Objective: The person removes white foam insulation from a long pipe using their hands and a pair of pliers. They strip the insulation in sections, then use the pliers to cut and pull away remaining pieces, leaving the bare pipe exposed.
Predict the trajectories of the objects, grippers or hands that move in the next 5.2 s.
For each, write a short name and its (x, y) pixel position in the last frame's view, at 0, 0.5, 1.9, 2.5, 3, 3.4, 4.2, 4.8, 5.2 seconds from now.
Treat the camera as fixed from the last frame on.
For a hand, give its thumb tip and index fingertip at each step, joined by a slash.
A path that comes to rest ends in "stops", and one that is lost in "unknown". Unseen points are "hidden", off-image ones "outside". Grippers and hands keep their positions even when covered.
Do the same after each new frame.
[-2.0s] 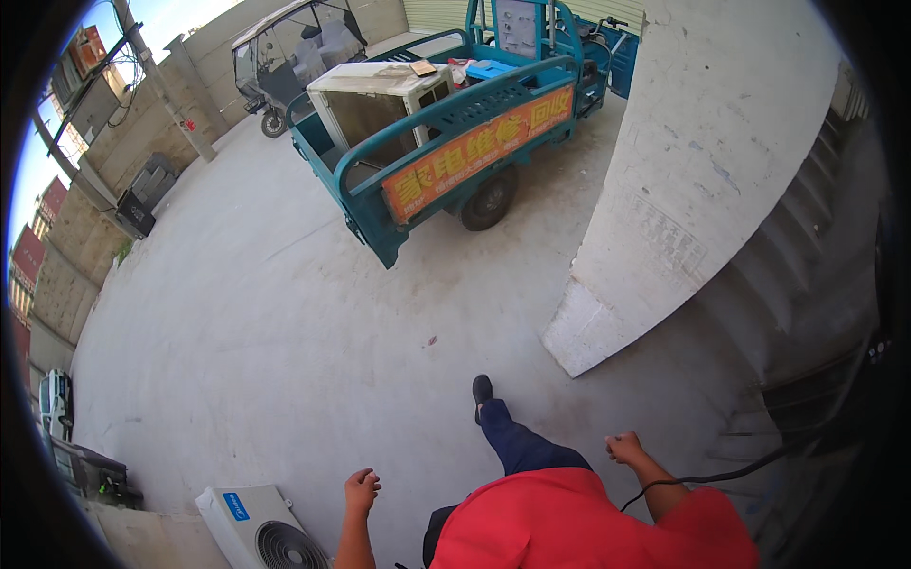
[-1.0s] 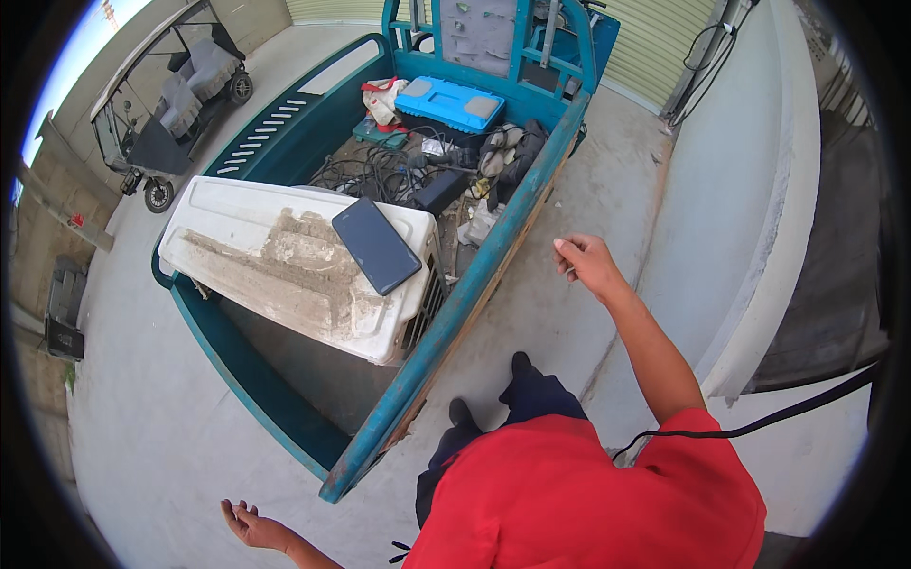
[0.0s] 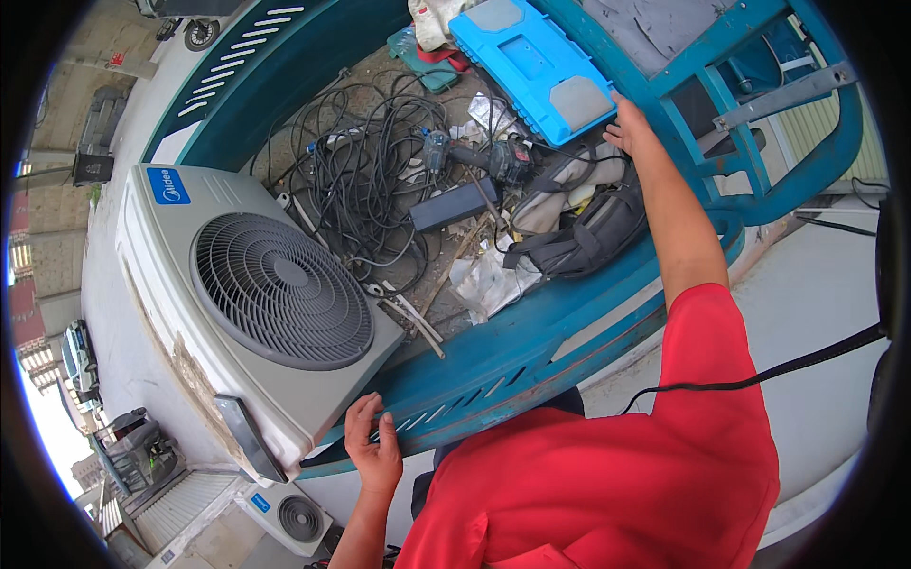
blue-lidded plastic toolbox: (535, 68) (533, 68) (493, 90) (493, 90) hidden hidden hidden hidden hidden
large metal scissors: hidden hidden (564, 82) (211, 524) (167, 516) (249, 547) outside outside outside
left hand: (387, 415)/(381, 397) (381, 410)/(376, 394) (396, 409)/(390, 395) (288, 523)/(273, 518) (331, 531)/(329, 526) (410, 554)/(415, 550) (462, 567)/(464, 562) (498, 566)/(497, 564) outside
right hand: (611, 91)/(619, 104) (605, 86)/(606, 109) (568, 78)/(567, 80) (240, 537)/(187, 497) (169, 521)/(170, 518) (237, 544)/(252, 547) (340, 519)/(334, 519) outside outside

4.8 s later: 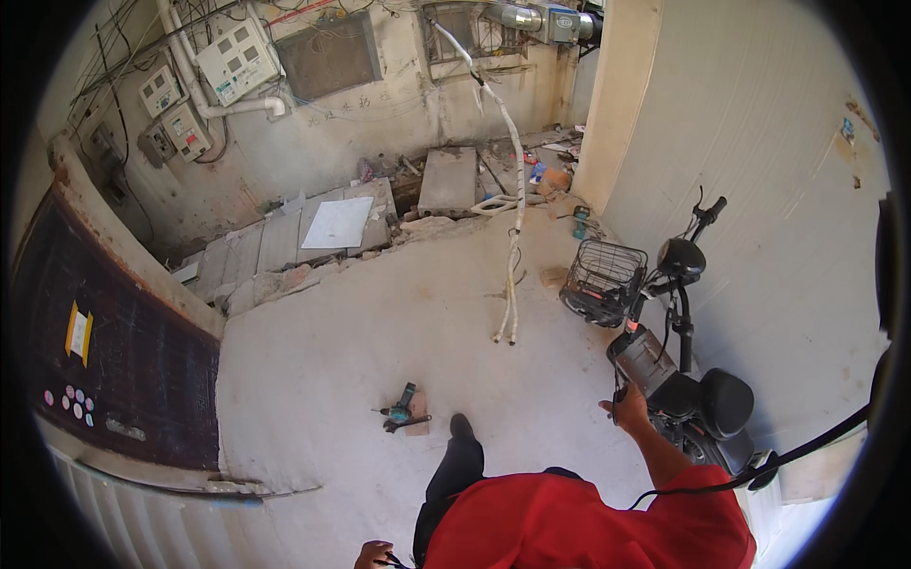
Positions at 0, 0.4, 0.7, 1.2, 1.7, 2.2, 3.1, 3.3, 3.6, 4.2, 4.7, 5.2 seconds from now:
large metal scissors: (621, 387) (576, 439) (560, 383) (524, 228) (500, 199) (484, 137) (475, 116) (476, 116) (477, 130) (449, 200) (441, 230) (446, 338)
long white-wrapped insulated pipe: (514, 135) (514, 135) (514, 135) (514, 135) (514, 135) (514, 135) (497, 137) (496, 136) (500, 141) (516, 168) (530, 176) (523, 158)
left hand: (388, 540)/(391, 541) (324, 379)/(328, 379) (347, 353)/(348, 359) (332, 260)/(333, 265) (366, 174)/(367, 177) (450, 87)/(453, 86) (476, 84)/(480, 84) (479, 82)/(481, 81) (484, 84)/(485, 84) (484, 94)/(484, 91) (484, 88)/(483, 87) (481, 106)/(483, 108)
right hand: (604, 405)/(623, 396) (554, 434)/(565, 440) (539, 365)/(548, 370) (503, 192)/(503, 201) (480, 164)/(480, 171) (472, 109)/(469, 116) (470, 92)/(466, 95) (472, 92)/(467, 95) (474, 102)/(469, 105) (449, 168)/(442, 174) (438, 201)/(432, 206) (418, 291)/(407, 300)

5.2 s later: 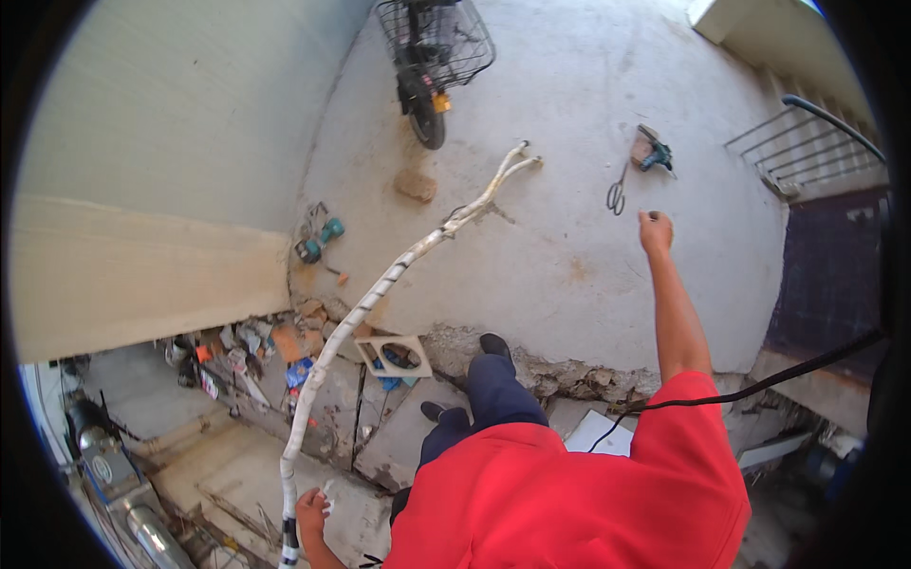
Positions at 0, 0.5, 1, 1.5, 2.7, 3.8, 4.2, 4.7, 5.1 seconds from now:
long white-wrapped insulated pipe: (313, 381) (328, 445) (328, 445) (328, 445) (289, 474) (274, 432) (293, 427) (268, 428) (272, 434)
left hand: (320, 494)/(317, 489) (365, 517)/(367, 516) (326, 546)/(325, 543) (311, 560)/(310, 563) outside (270, 533)/(258, 529) (266, 509)/(252, 505) (250, 508)/(241, 503) (255, 507)/(245, 503)
right hand: (639, 212)/(650, 215) (668, 293)/(666, 277) (296, 562)/(272, 544) (319, 520)/(288, 513) (281, 528)/(262, 530) (271, 507)/(245, 501) (272, 359)/(257, 342) (264, 355)/(257, 348) (274, 378)/(271, 366)

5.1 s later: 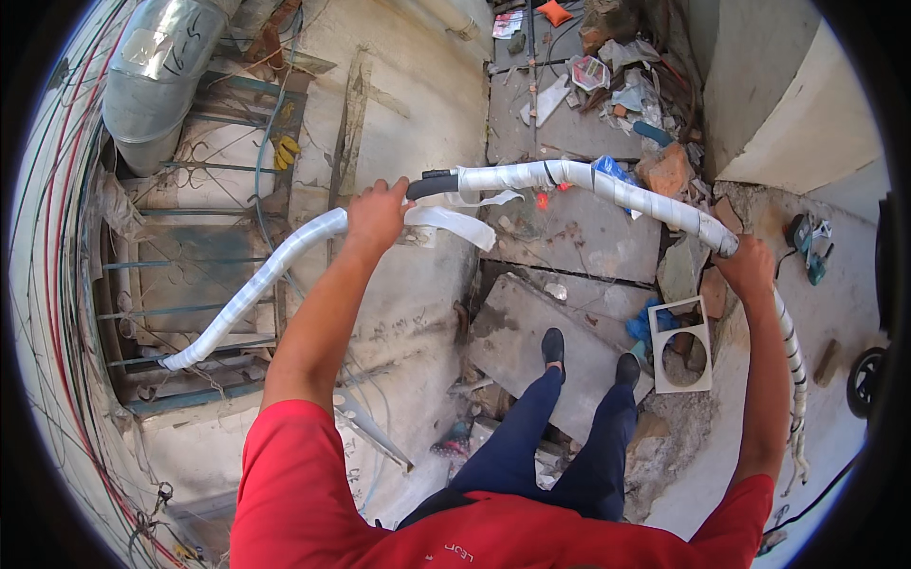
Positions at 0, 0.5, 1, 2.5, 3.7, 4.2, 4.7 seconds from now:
long white-wrapped insulated pipe: (541, 174) (554, 166) (570, 184) (480, 166) (413, 185) (390, 182) (394, 182)
left hand: (409, 204)/(405, 178) (665, 229)/(690, 205) (649, 230)/(653, 219) (342, 217)/(328, 218) (228, 329)/(216, 335) (223, 330)/(208, 335) (215, 337)/(199, 336)
right hand: (722, 257)/(737, 248) (727, 275)/(738, 274) (748, 402)/(756, 402) (710, 390)/(720, 390) (702, 338)/(710, 334) (687, 306)/(695, 295) (683, 299)/(695, 279)

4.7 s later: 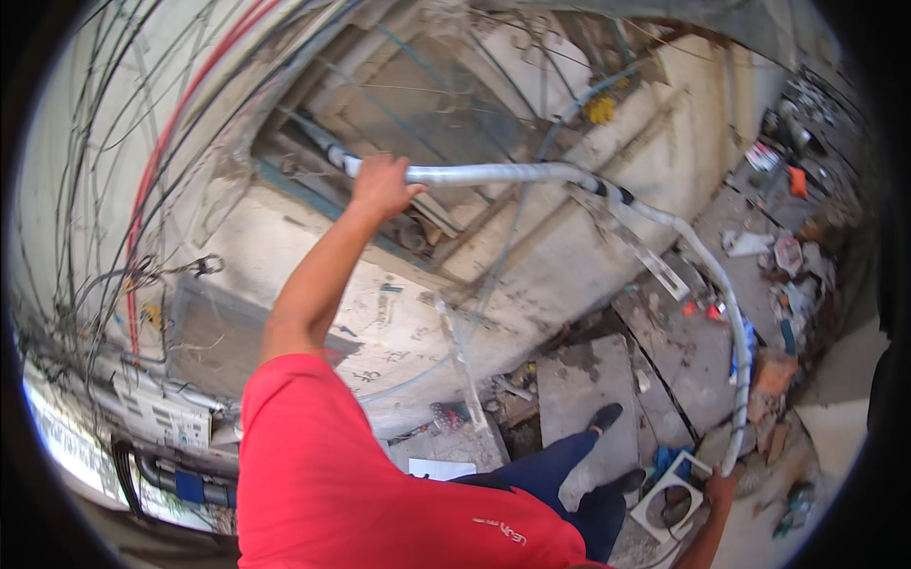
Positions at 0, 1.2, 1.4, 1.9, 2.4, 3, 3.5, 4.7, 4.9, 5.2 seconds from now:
long white-wrapped insulated pipe: (676, 225) (774, 346) (741, 294) (789, 371) (769, 460) (687, 516) (576, 552) (693, 356) (693, 356) (694, 339)
left hand: (426, 186)/(407, 169) (734, 558)/(733, 568) unknown
right hand: (720, 464)/(736, 459) outside unknown

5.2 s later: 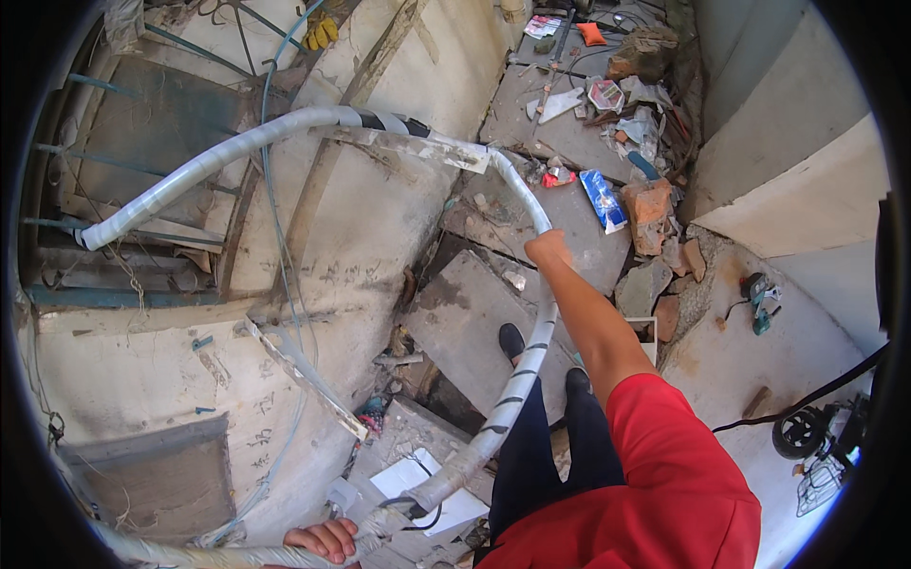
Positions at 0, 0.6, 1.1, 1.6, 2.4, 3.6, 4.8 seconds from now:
long white-wrapped insulated pipe: (534, 206) (510, 198) (482, 198) (491, 186) (504, 176) (504, 138) (491, 158)
left hand: outside/(322, 550) (224, 465)/(286, 472) (194, 391)/(252, 418) (209, 426)/(262, 432) (356, 447)/(389, 465) (448, 114)/(454, 114) (457, 102)/(458, 110)
right hand: (535, 248)/(550, 243) (533, 248)/(547, 244) (507, 242)/(518, 244) (510, 221)/(533, 216) (486, 164)/(491, 156) (493, 152)/(495, 152) (482, 156)/(485, 159)

